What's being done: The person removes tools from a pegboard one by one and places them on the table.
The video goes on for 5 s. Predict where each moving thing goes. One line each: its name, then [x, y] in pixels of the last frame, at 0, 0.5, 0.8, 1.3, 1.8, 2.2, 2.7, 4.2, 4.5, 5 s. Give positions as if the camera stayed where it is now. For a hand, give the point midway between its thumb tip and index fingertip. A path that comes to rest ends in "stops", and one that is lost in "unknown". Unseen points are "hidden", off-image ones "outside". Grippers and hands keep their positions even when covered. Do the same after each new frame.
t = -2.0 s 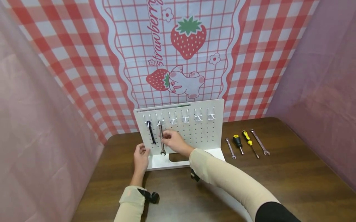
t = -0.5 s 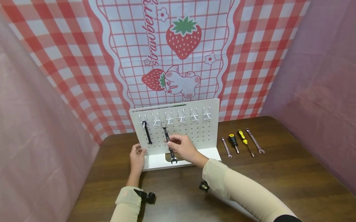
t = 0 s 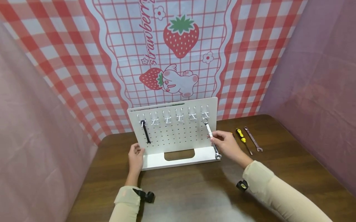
large silver combination wrench: [212, 139] [242, 137] [253, 136] [260, 138] stops
right hand: [212, 137] [242, 134] [253, 133] [261, 135] [262, 136] [264, 136] [264, 136] [209, 134] [188, 140] [171, 136]

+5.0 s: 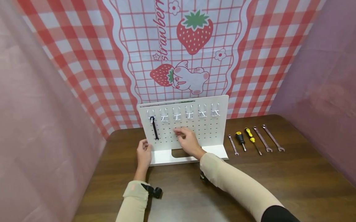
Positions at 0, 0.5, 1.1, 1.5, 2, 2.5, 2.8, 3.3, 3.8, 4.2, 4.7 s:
dark purple combination wrench: [155, 128] [155, 128] [150, 131] [151, 135] [152, 137] [151, 139] [160, 140] [206, 129] [256, 123] [272, 126] [284, 135]
right hand: [180, 133] [165, 130] [155, 132] [153, 139] [154, 141] [153, 144] [163, 145] [209, 133] [257, 124] [275, 127] [288, 135]

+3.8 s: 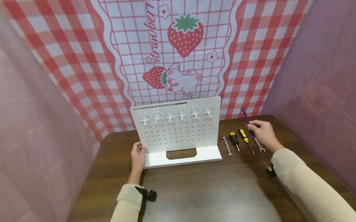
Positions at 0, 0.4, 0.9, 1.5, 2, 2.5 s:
dark purple combination wrench: [248, 123] [265, 126] [277, 134] [276, 136] stops
right hand: [250, 124] [267, 127] [280, 134] [278, 136] stops

